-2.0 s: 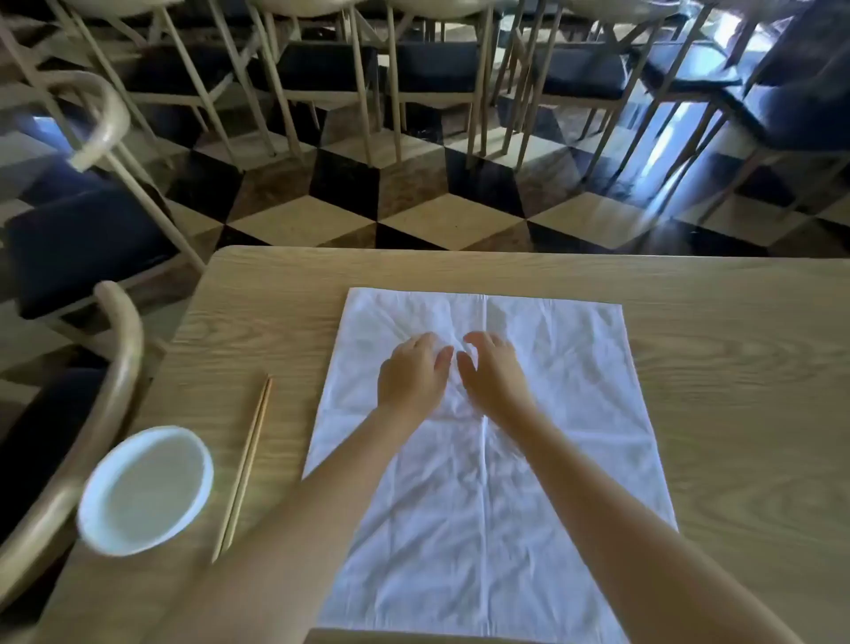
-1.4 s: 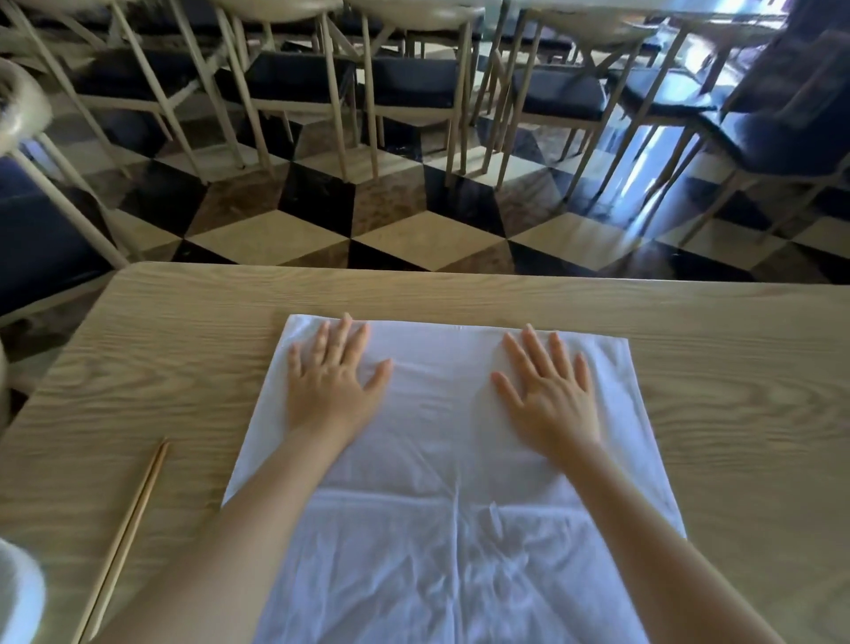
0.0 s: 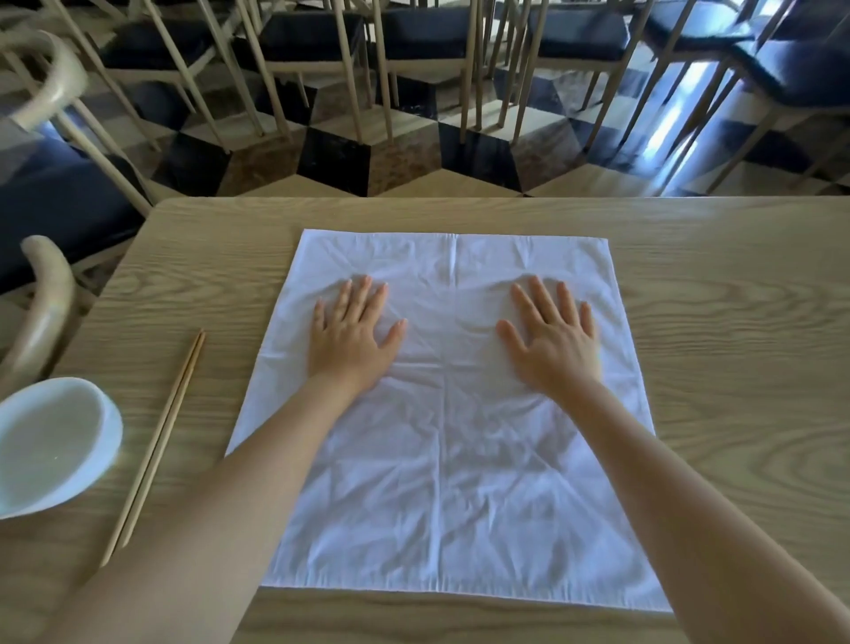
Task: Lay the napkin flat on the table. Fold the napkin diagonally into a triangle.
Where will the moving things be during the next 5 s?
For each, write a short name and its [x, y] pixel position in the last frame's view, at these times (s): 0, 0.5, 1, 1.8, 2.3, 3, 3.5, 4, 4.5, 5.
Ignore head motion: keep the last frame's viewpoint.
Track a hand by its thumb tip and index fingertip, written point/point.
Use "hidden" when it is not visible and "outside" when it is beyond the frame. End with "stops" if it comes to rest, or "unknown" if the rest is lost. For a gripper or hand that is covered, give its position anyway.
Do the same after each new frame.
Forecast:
white cloth napkin: [445, 378] [444, 383] [443, 393] [445, 393] [433, 378] [379, 333] [376, 329] [385, 315] [399, 318] [356, 322]
left hand: [399, 320]/[381, 280] [389, 382]/[379, 345] [323, 483]/[310, 430] [352, 526]/[322, 460] [545, 465]/[540, 483] [320, 271]/[320, 278] [297, 275]/[295, 270] [287, 283]/[285, 268] [349, 309]/[333, 290] [364, 397]/[349, 359]
right hand: [501, 322]/[516, 282] [434, 391]/[439, 347] [505, 454]/[529, 398] [684, 601]/[653, 558] [589, 404]/[580, 397] [328, 206]/[336, 213] [309, 233]/[313, 239] [313, 234]/[318, 240] [350, 277]/[347, 257] [336, 302]/[334, 277]

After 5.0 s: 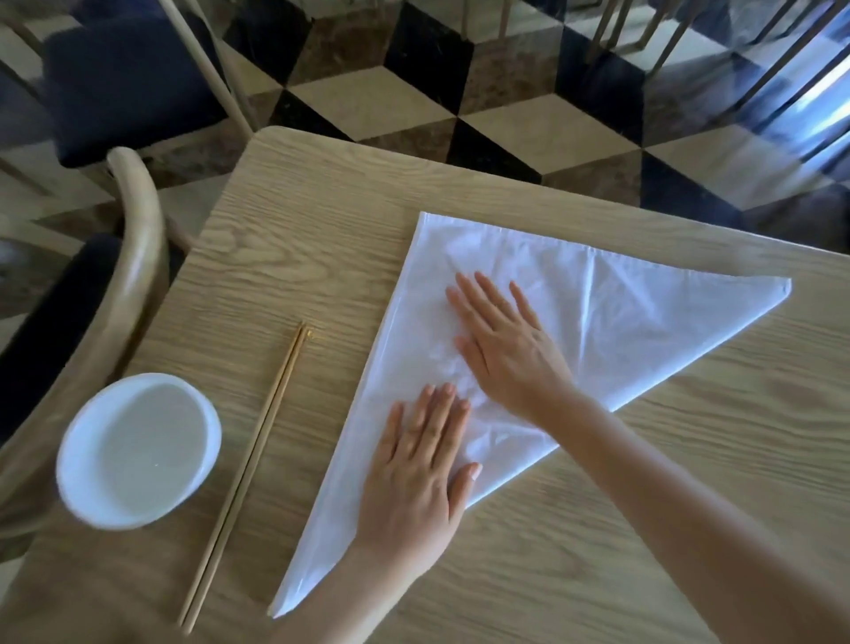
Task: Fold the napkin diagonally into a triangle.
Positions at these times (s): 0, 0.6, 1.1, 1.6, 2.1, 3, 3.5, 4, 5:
white cloth napkin: [478, 359] [490, 353] [493, 346] [485, 352] [502, 357] [536, 344] [538, 324] [534, 323] [541, 318]
left hand: [475, 457]/[461, 398] [527, 422]/[513, 372] [523, 441]/[498, 377] [522, 441]/[499, 374] [494, 475]/[491, 428] [364, 416]/[358, 431] [389, 234]/[399, 226] [424, 233]/[420, 212] [484, 334]/[481, 271]
right hand: [461, 329]/[457, 288] [516, 396]/[507, 344] [582, 360]/[578, 305] [682, 301]/[682, 249] [563, 478]/[548, 421] [569, 450]/[575, 452] [577, 429]/[568, 432] [590, 434]/[579, 444] [475, 420]/[498, 371]

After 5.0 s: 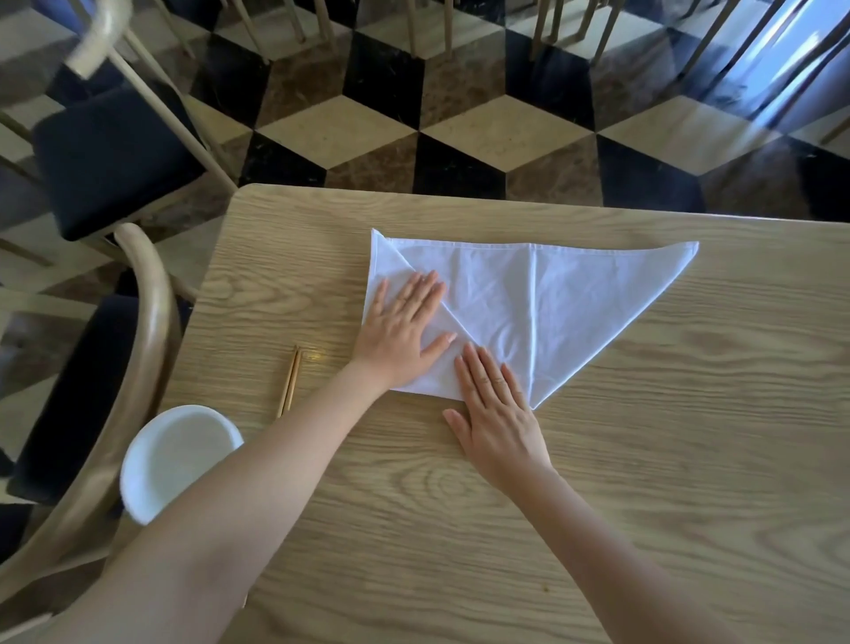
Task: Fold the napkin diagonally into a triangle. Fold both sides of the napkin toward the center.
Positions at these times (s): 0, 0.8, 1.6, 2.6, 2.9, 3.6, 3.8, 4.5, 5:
white cloth napkin: [491, 312] [498, 313] [490, 304] [456, 317] stops
left hand: [447, 333]/[438, 281] [488, 341]/[476, 293] [561, 374]/[549, 341] [434, 221]/[429, 206] [418, 224]/[407, 197] [400, 229]/[403, 212] [477, 282]/[485, 265] [514, 308]/[509, 260] [510, 352]/[504, 315]
right hand: [449, 405]/[465, 361] [552, 411]/[546, 382] [654, 268]/[658, 278] [522, 403]/[531, 401] [527, 404]/[532, 400] [543, 398]/[542, 407] [545, 396]/[545, 409] [547, 388]/[550, 406] [529, 400]/[520, 364]

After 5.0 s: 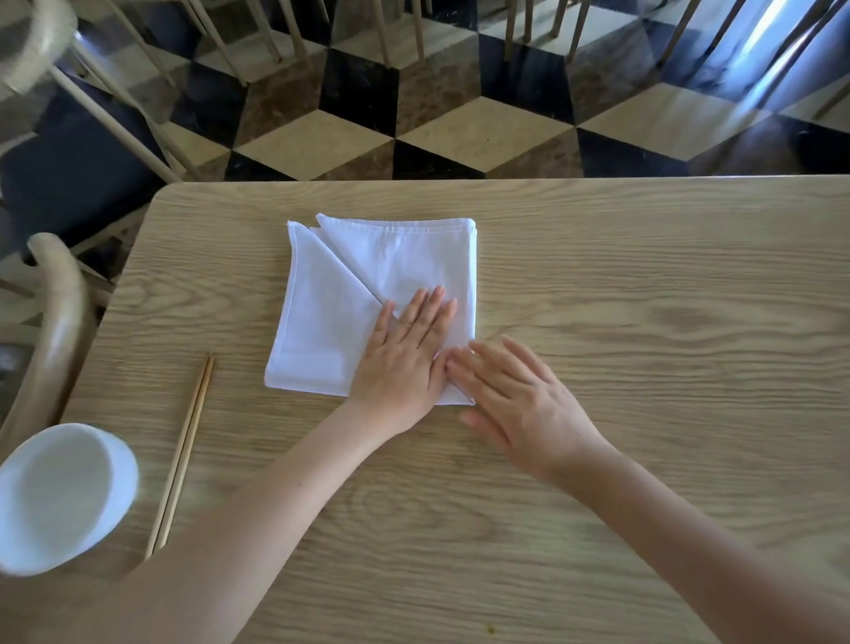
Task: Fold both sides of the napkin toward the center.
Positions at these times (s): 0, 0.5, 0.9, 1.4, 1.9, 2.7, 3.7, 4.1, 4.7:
white cloth napkin: [379, 305] [378, 309] [378, 310] [377, 309] [379, 308] [380, 310] [371, 311] [368, 315] [305, 318]
left hand: [447, 345]/[444, 306] [433, 338]/[413, 274] [411, 347]/[377, 283] [429, 367]/[428, 318] [359, 281]/[363, 240] [469, 288]/[474, 235] [439, 402]/[441, 364] [410, 375]/[434, 353] [233, 286]/[151, 344]
right hand: [462, 399]/[457, 358] [468, 441]/[462, 389] [468, 443]/[461, 386] [466, 445]/[461, 386] [468, 443]/[463, 388] [463, 452]/[461, 390] [479, 391]/[475, 401] [471, 360]/[456, 331] [379, 174]/[376, 181]

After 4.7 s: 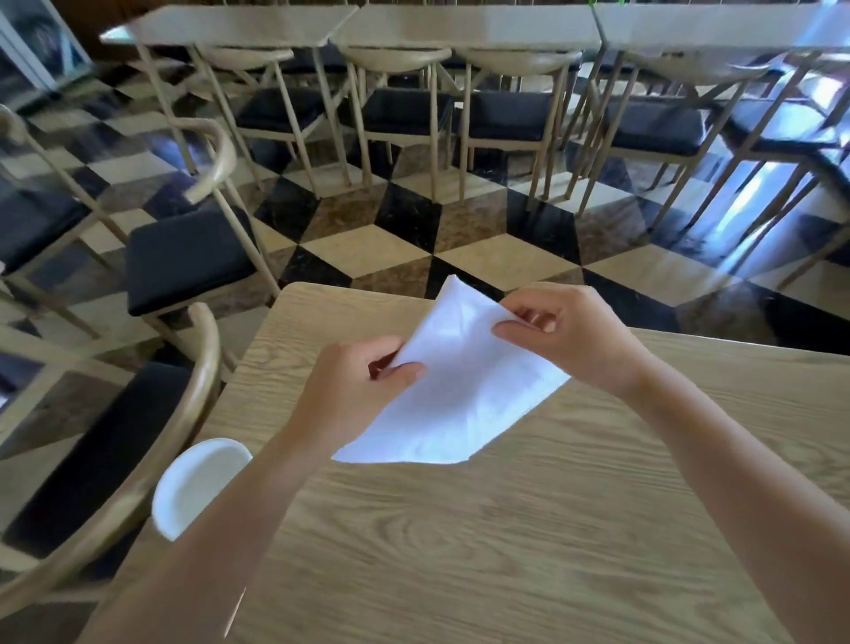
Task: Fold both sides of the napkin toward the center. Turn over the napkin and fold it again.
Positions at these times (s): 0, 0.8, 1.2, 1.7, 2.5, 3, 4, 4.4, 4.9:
white cloth napkin: [452, 385] [443, 393] [447, 394] [447, 387] [452, 429] [444, 420] [450, 423] [452, 429] [454, 432]
left hand: [417, 366]/[384, 387] [400, 352]/[399, 337] [383, 397]/[382, 393] [362, 403]/[366, 402] [373, 418]/[388, 397] [488, 481]/[467, 441] [346, 416]/[362, 402] [340, 418]/[363, 397] [366, 416]/[368, 421]
right hand: [495, 327]/[493, 330] [464, 339]/[465, 330] [515, 372]/[518, 369] [527, 379]/[521, 374] [542, 386]/[517, 376] [496, 403]/[487, 375] [461, 491]/[451, 465] [467, 498]/[452, 475] [476, 499]/[455, 478]

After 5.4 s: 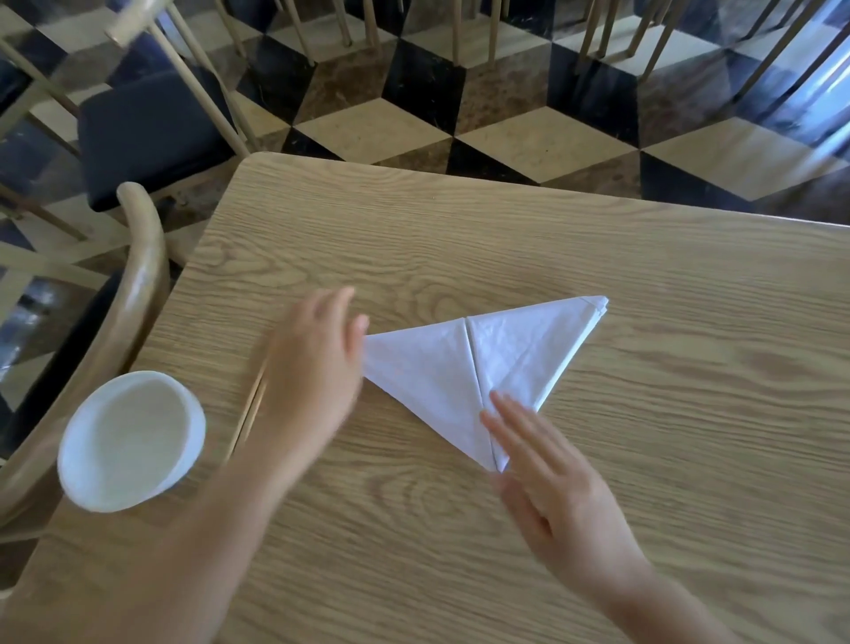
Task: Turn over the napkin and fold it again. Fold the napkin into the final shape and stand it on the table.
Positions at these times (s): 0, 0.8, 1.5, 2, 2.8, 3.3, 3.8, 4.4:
white cloth napkin: [474, 372] [467, 361] [472, 364] [485, 357] [503, 328] [492, 362] [490, 362] [504, 357]
left hand: [353, 316]/[347, 292] [511, 423]/[480, 378] [462, 348]/[471, 329] [487, 343]/[535, 298] [490, 305]/[488, 301] [437, 415]/[429, 366] [396, 417]/[415, 384] [458, 352]/[474, 330]
right hand: [495, 463]/[484, 409] [556, 309]/[564, 259] [465, 436]/[497, 389] [469, 385]/[518, 332] [563, 359]/[560, 365] [595, 399]/[620, 372] [580, 393]/[582, 398] [582, 374]/[616, 359]

